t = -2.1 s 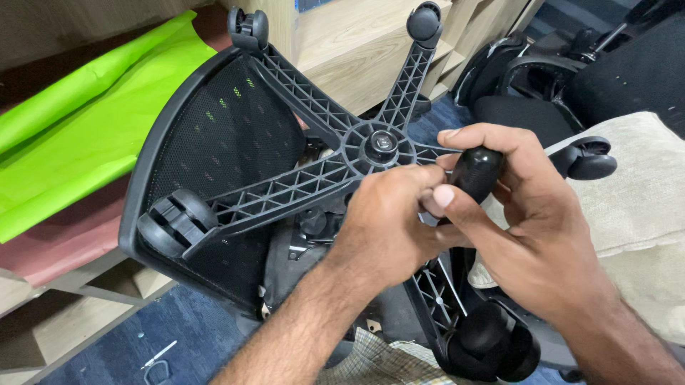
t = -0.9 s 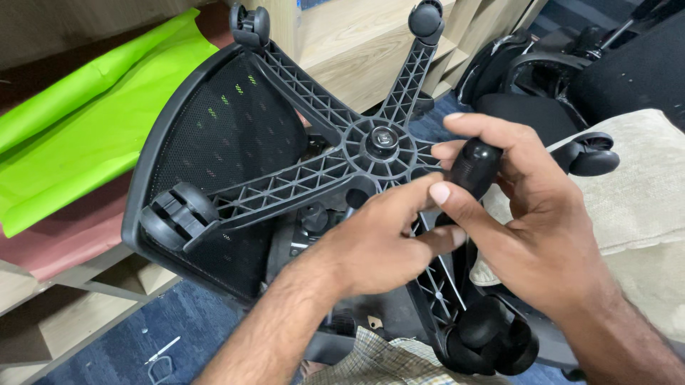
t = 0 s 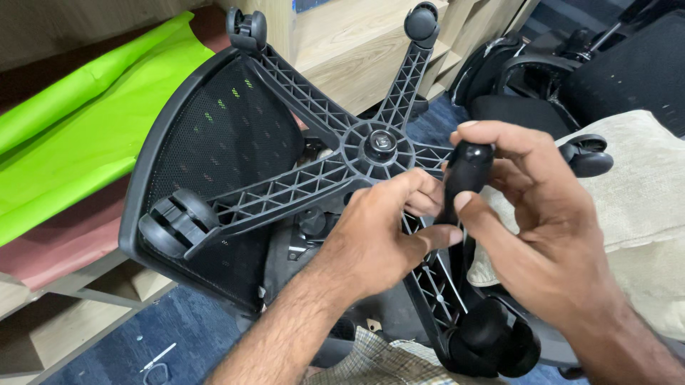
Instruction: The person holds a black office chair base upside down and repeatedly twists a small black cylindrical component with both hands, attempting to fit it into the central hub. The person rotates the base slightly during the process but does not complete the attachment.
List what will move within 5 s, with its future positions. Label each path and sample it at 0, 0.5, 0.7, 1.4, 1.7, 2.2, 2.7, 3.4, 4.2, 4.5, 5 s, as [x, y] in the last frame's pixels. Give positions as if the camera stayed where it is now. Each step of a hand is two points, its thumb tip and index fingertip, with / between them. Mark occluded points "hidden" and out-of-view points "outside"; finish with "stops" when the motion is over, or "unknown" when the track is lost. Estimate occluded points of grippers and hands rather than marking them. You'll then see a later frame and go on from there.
black-handled screwdriver: [462, 184] [468, 177] [471, 178] [454, 180] [477, 174] [484, 179] [463, 180] [468, 187] [486, 182] [471, 177] [450, 154]
left hand: [458, 239]/[447, 204] [450, 227]/[450, 217] [464, 236]/[449, 205] [463, 237]/[464, 197] [471, 237]/[454, 211] [483, 249]/[458, 193] [468, 243]/[455, 205] [467, 248]/[441, 212] [466, 237]/[449, 216] [465, 226]/[447, 208] [453, 211]/[442, 198]
right hand: [459, 204]/[469, 138] [459, 193]/[473, 128] [451, 199]/[464, 137] [442, 210]/[459, 139] [470, 184]/[478, 126] [461, 188]/[466, 134] [452, 195]/[455, 140] [455, 200]/[461, 145] [486, 208]/[492, 127] [463, 201]/[468, 128] [440, 182]/[445, 93]

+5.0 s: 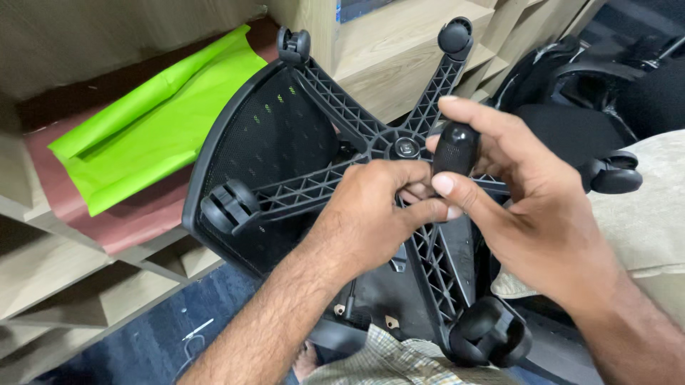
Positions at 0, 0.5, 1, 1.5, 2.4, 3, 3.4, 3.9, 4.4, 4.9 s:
black-handled screwdriver: [453, 160] [429, 191] [444, 187] [457, 177] [443, 176] [449, 170] [447, 172] [449, 179] [444, 183] [443, 180]
left hand: [452, 213]/[445, 201] [423, 239]/[408, 223] [437, 239]/[441, 211] [445, 222]/[450, 195] [432, 217]/[446, 184] [438, 220]/[443, 205] [449, 224]/[446, 207] [449, 236]/[441, 210] [449, 243]/[427, 221] [446, 244]/[436, 224]
right hand: [439, 185]/[448, 104] [407, 202]/[415, 151] [412, 203]/[433, 153] [442, 188]/[450, 143] [440, 189]/[435, 130] [443, 176]/[450, 129] [444, 181]/[445, 139] [436, 197]/[439, 142] [434, 196]/[430, 148] [419, 201]/[427, 140]

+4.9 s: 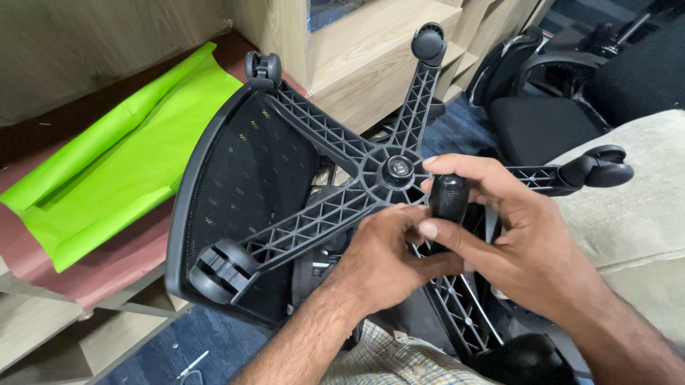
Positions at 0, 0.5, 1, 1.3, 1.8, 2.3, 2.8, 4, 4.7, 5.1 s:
black-handled screwdriver: [447, 205] [449, 200] [447, 200] [453, 189] [453, 180] [439, 200] [444, 197] [459, 193] [463, 190] [468, 190]
left hand: [458, 271]/[443, 247] [453, 264]/[439, 239] [459, 266]/[441, 243] [459, 250]/[458, 230] [461, 241]/[440, 232] [450, 256]/[434, 247] [451, 248]/[453, 226] [474, 247]/[447, 225] [457, 242]/[452, 220] [469, 237]/[460, 202]
right hand: [427, 233]/[428, 169] [429, 223]/[433, 166] [429, 220]/[429, 162] [447, 207]/[447, 137] [446, 194]/[446, 131] [433, 217]/[427, 163] [437, 216]/[435, 160] [446, 200]/[444, 156] [457, 197]/[443, 152] [456, 198]/[450, 152]

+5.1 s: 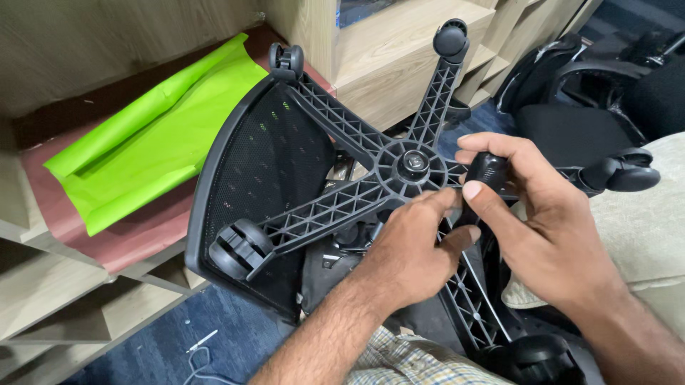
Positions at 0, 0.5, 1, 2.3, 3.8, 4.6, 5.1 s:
black-handled screwdriver: [481, 184] [476, 187] [485, 190] [503, 176] [488, 178] stops
left hand: [479, 231]/[472, 196] [483, 233]/[472, 199] [483, 247]/[471, 224] [497, 224]/[487, 183] [483, 223]/[476, 204] [492, 225]/[470, 202] [483, 219]/[479, 202]
right hand: [467, 190]/[465, 144] [461, 197]/[460, 152] [467, 194]/[465, 158] [482, 193]/[502, 130] [488, 180]/[479, 138] [473, 189]/[481, 144] [471, 189]/[480, 143]

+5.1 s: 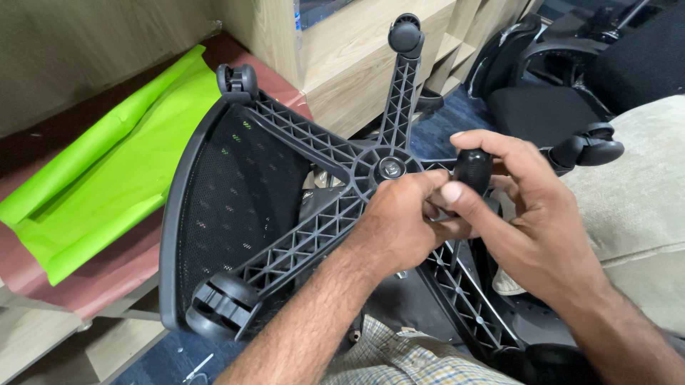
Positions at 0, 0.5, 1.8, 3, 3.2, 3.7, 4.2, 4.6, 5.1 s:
black-handled screwdriver: [469, 180] [481, 174] [482, 157] [458, 164] [459, 159] [449, 161] [460, 164] [455, 171] [474, 174]
left hand: [469, 222]/[463, 202] [473, 232]/[475, 196] [484, 212]/[479, 194] [460, 216]/[426, 205] [455, 210]/[449, 180] [460, 211]/[450, 187] [469, 212]/[445, 188] [463, 214]/[439, 198] [467, 223]/[466, 195]
right hand: [454, 194]/[458, 145] [478, 183]/[475, 136] [465, 183]/[484, 108] [444, 179]/[442, 138] [455, 177]/[443, 127] [450, 182]/[436, 126] [453, 184]/[448, 135] [445, 196]/[446, 142] [457, 186]/[462, 137]

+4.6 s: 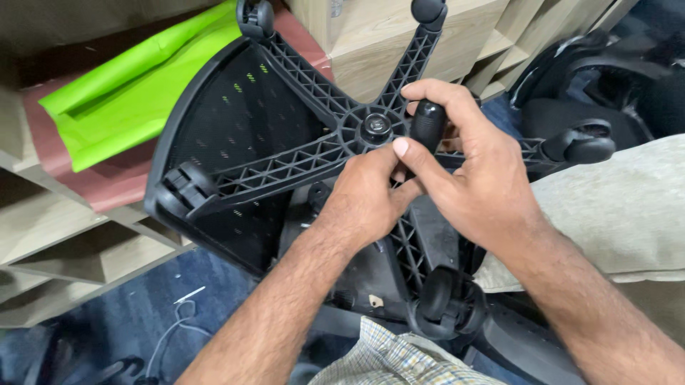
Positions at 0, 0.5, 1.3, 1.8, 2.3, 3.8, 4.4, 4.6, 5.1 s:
black-handled screwdriver: [423, 132] [439, 137] [434, 141] [455, 142] [462, 151] [444, 98] [420, 126] [412, 133] [414, 144]
left hand: [428, 182]/[411, 164] [425, 188]/[433, 163] [414, 186]/[429, 161] [430, 196]/[438, 163] [438, 197]/[439, 160] [422, 162]/[443, 123] [409, 180]/[414, 147] [409, 176]/[407, 142] [404, 196]/[401, 168]
right hand: [401, 148]/[410, 91] [415, 141]/[428, 90] [415, 140]/[427, 102] [436, 136]/[447, 105] [429, 136]/[448, 111] [418, 108]/[445, 41] [399, 138]/[409, 82] [386, 144]/[400, 91] [389, 154]/[402, 100]

